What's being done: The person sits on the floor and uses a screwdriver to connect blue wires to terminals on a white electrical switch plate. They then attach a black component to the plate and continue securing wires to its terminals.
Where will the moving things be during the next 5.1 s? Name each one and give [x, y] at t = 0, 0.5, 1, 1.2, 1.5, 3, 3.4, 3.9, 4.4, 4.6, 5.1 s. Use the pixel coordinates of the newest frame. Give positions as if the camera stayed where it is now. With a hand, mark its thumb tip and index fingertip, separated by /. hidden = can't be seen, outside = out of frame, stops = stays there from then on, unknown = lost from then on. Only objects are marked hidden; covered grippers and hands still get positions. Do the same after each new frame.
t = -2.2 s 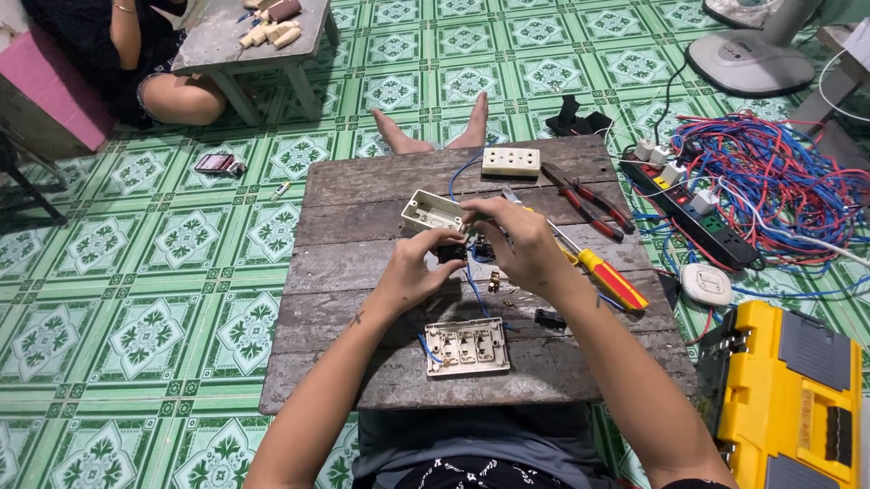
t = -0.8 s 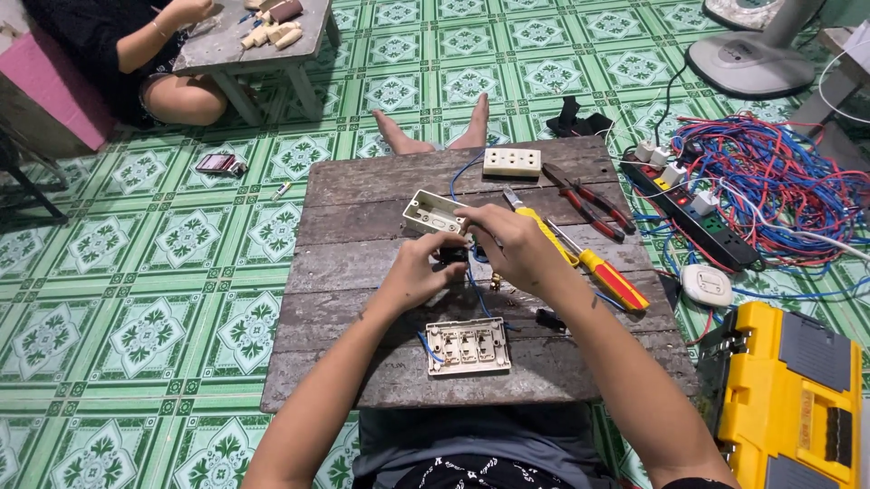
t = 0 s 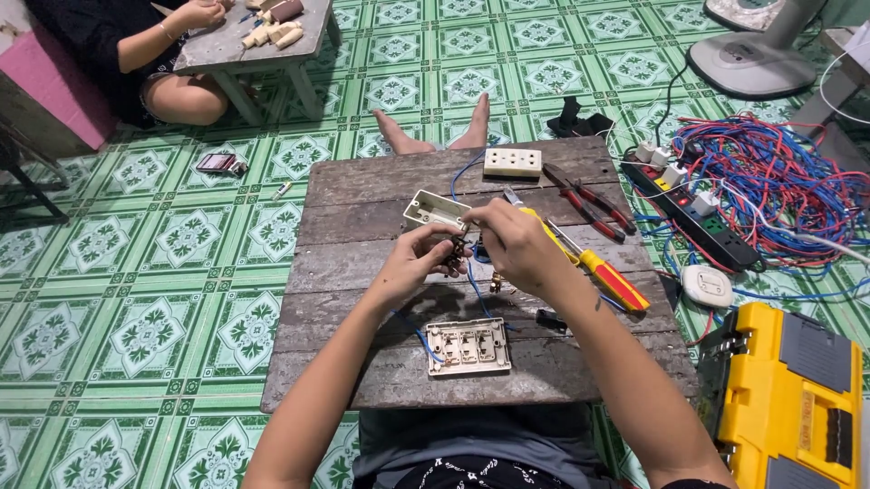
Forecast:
small black switch component: [455, 250] [454, 243] [454, 241] [453, 241] [453, 242] [449, 236] [446, 236] [442, 231] [452, 240] stops
green-handled screwdriver: hidden hidden hidden hidden hidden [479, 239] [479, 240] hidden hidden hidden [499, 208]
left hand: [447, 242]/[460, 231] [454, 245]/[456, 224] [454, 245]/[453, 226] [454, 243]/[453, 227] [454, 244]/[452, 227] [468, 254]/[456, 230] [462, 250]/[448, 228] [453, 243]/[446, 222] [453, 241]/[460, 227] [449, 240]/[460, 225] [448, 252]/[458, 216]
right hand: [485, 222]/[465, 217] [467, 252]/[465, 234] [465, 248]/[467, 234] [465, 249]/[467, 235] [464, 250]/[467, 238] [465, 243]/[461, 243] [467, 244]/[466, 242] [484, 268]/[483, 263] [507, 268]/[512, 269] [494, 254]/[495, 250] [490, 218]/[482, 192]

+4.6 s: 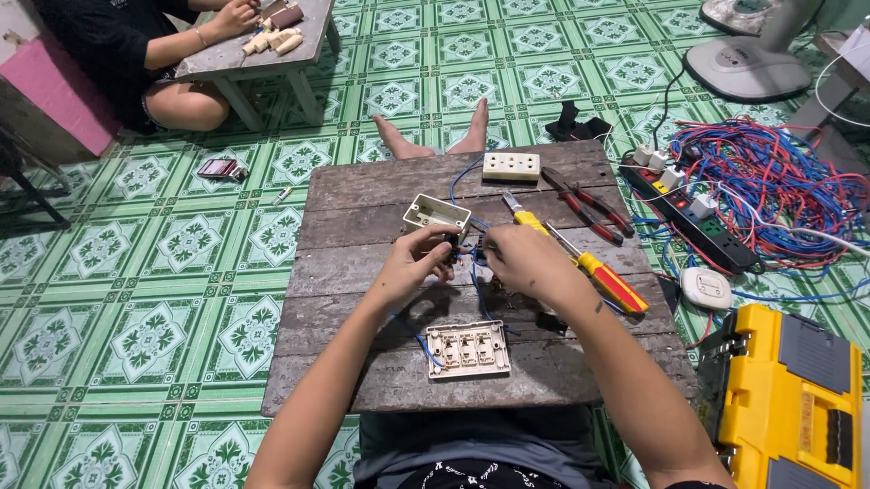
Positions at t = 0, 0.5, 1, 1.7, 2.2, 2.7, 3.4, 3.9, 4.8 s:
green-handled screwdriver: hidden [495, 211] [495, 223] [485, 233] [481, 241] [473, 249] [475, 247] stops
left hand: [447, 244]/[458, 228] [446, 256]/[455, 220] [456, 268]/[460, 230] [457, 273]/[456, 235] [458, 274]/[451, 244] [457, 267]/[446, 244] [459, 266]/[446, 243] [454, 266]/[454, 234] [456, 263]/[459, 232]
right hand: [492, 257]/[493, 253] [487, 221]/[479, 195] [481, 232]/[481, 213] [472, 239]/[472, 223] [462, 248]/[470, 236] [469, 246]/[458, 239] [472, 243]/[454, 236] [481, 235]/[462, 226] [461, 247]/[460, 235]

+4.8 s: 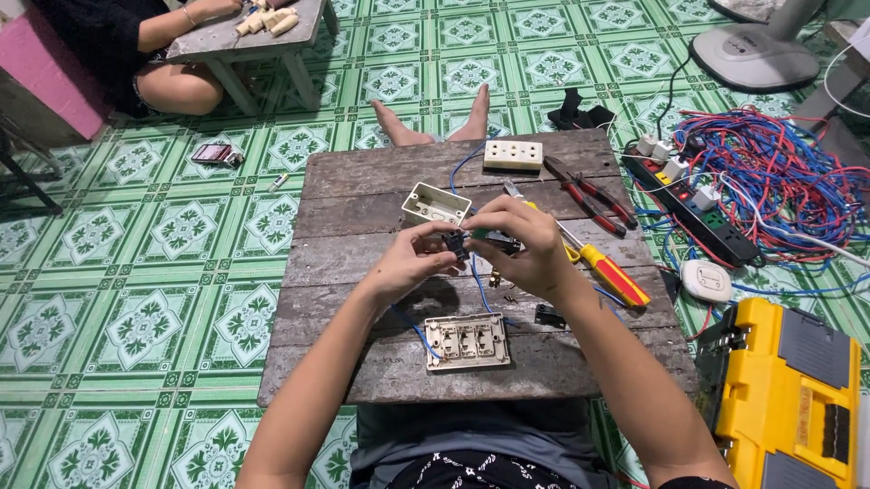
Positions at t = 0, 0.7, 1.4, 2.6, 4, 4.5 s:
small black switch component: [455, 243] [445, 229] [451, 234] [451, 234] [447, 232] [436, 225]
left hand: [458, 255]/[462, 224] [440, 227]/[445, 204] [445, 230]/[459, 214] [446, 240]/[462, 220] [440, 240]/[458, 218] [426, 235]/[443, 212]
right hand: [465, 238]/[464, 227] [470, 233]/[474, 224] [469, 229]/[474, 224] [475, 223]/[481, 218] [477, 230]/[476, 224] [471, 239]/[467, 222]

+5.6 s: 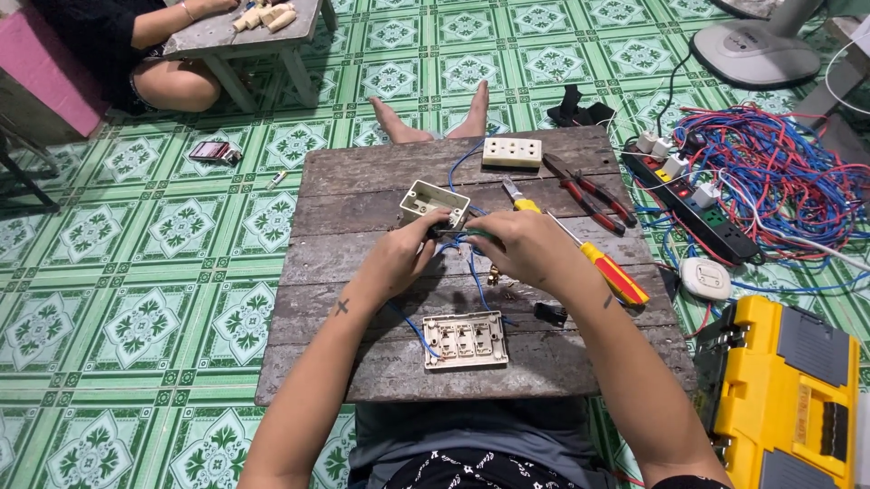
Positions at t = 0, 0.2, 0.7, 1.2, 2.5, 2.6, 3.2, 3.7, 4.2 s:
small black switch component: [439, 225] [439, 226] [439, 226] [443, 230] [454, 240] [455, 241] [458, 243] [455, 242] [449, 240]
green-handled screwdriver: [480, 234] [479, 234] [479, 236] [489, 233] [501, 222] [500, 222] [496, 226] [487, 238] [485, 238]
left hand: [429, 239]/[443, 217] [428, 236]/[444, 215] [428, 238]/[443, 215] [432, 241]/[449, 216] [444, 245]/[456, 226] stops
right hand: [477, 240]/[471, 228] [475, 241]/[471, 228] [476, 240]/[466, 227] [484, 239]/[480, 236] [485, 224]/[481, 208] [486, 225]/[481, 215] [482, 228]/[478, 224] [477, 236]/[467, 230] [471, 240]/[466, 231]

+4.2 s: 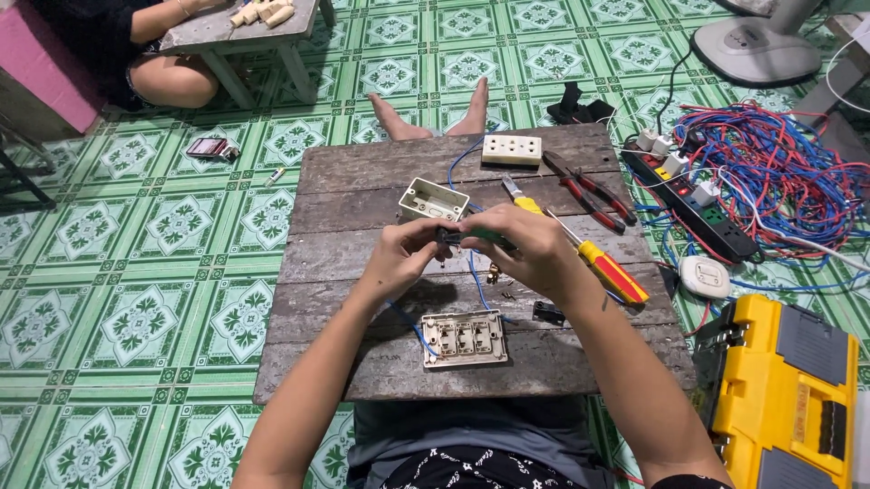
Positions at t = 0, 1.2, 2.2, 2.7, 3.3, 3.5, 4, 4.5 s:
green-handled screwdriver: [485, 235] [482, 234] [485, 234] [497, 221] [481, 239] [483, 241] [481, 246] hidden
left hand: [441, 244]/[454, 225] [440, 239]/[449, 220] [438, 237]/[448, 217] [436, 232]/[448, 211] [435, 238]/[442, 214] [439, 241]/[441, 219] [452, 257]/[432, 241] [444, 242]/[446, 217]
right hand: [471, 237]/[465, 228] [476, 237]/[467, 224] [476, 233]/[470, 230] [479, 220]/[478, 214] [457, 244]/[450, 213] [459, 241]/[453, 217] [459, 246]/[456, 238] [465, 242]/[463, 234]

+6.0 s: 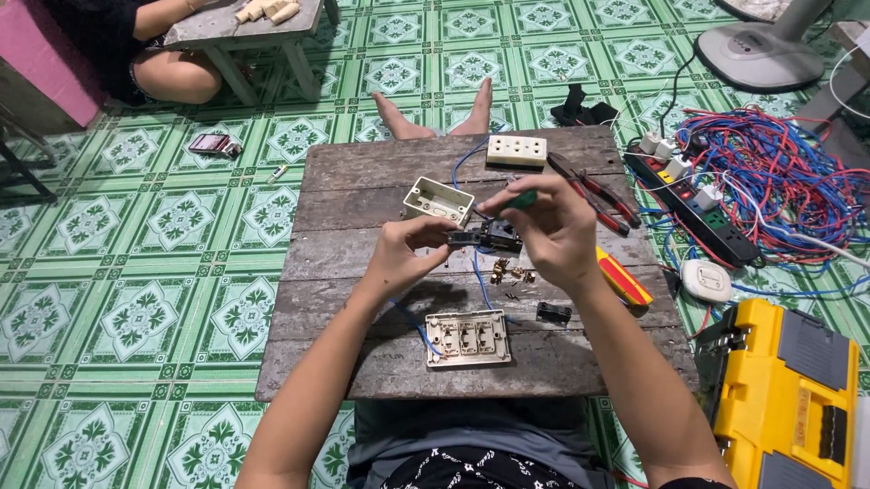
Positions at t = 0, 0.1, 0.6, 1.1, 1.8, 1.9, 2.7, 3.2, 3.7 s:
green-handled screwdriver: [517, 202] [506, 210] [491, 224] [485, 230] hidden hidden [472, 237] [478, 231] [479, 229]
right hand: [503, 209]/[507, 185] [491, 218]/[498, 200] [475, 233]/[486, 218] [469, 239]/[480, 223] [470, 245]/[465, 248] [465, 247]/[465, 248] [472, 238]/[462, 224] [481, 231]/[468, 213] [482, 228]/[470, 209]

